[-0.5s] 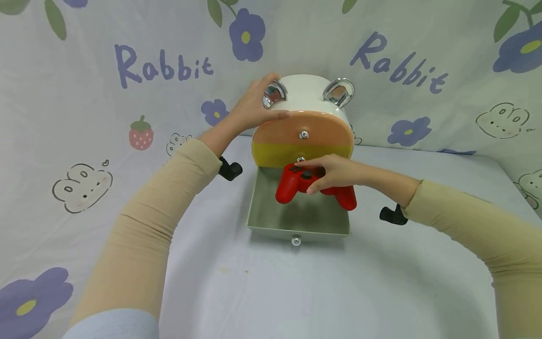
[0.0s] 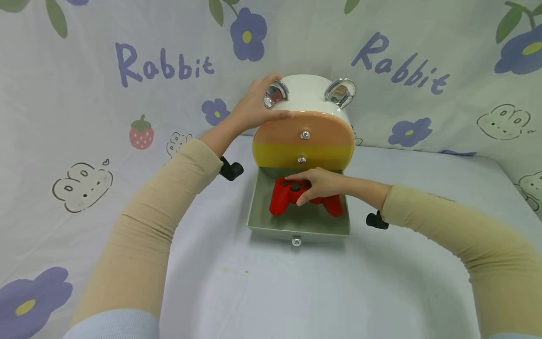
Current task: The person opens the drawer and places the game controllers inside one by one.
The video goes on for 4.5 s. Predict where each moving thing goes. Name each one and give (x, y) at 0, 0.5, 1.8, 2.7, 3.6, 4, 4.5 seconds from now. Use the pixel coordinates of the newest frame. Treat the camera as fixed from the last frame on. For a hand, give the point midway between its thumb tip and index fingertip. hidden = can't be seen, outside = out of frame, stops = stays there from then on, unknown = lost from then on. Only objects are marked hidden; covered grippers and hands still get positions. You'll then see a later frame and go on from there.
right hand: (282, 192) (279, 197) (280, 193) (291, 218) (290, 252) (287, 252) (284, 249)

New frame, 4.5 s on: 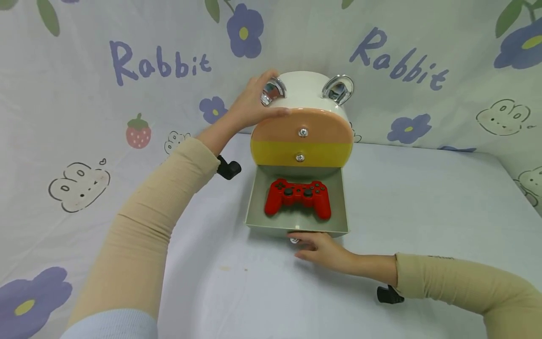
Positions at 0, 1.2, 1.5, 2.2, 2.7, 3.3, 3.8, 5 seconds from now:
gray-green drawer with silver knob: (297, 210) (299, 198) (299, 191) (300, 183) (299, 179) (299, 177) stops
right hand: (283, 248) (286, 221) (285, 211) (287, 191) (286, 186) (286, 183) (286, 181) (285, 178)

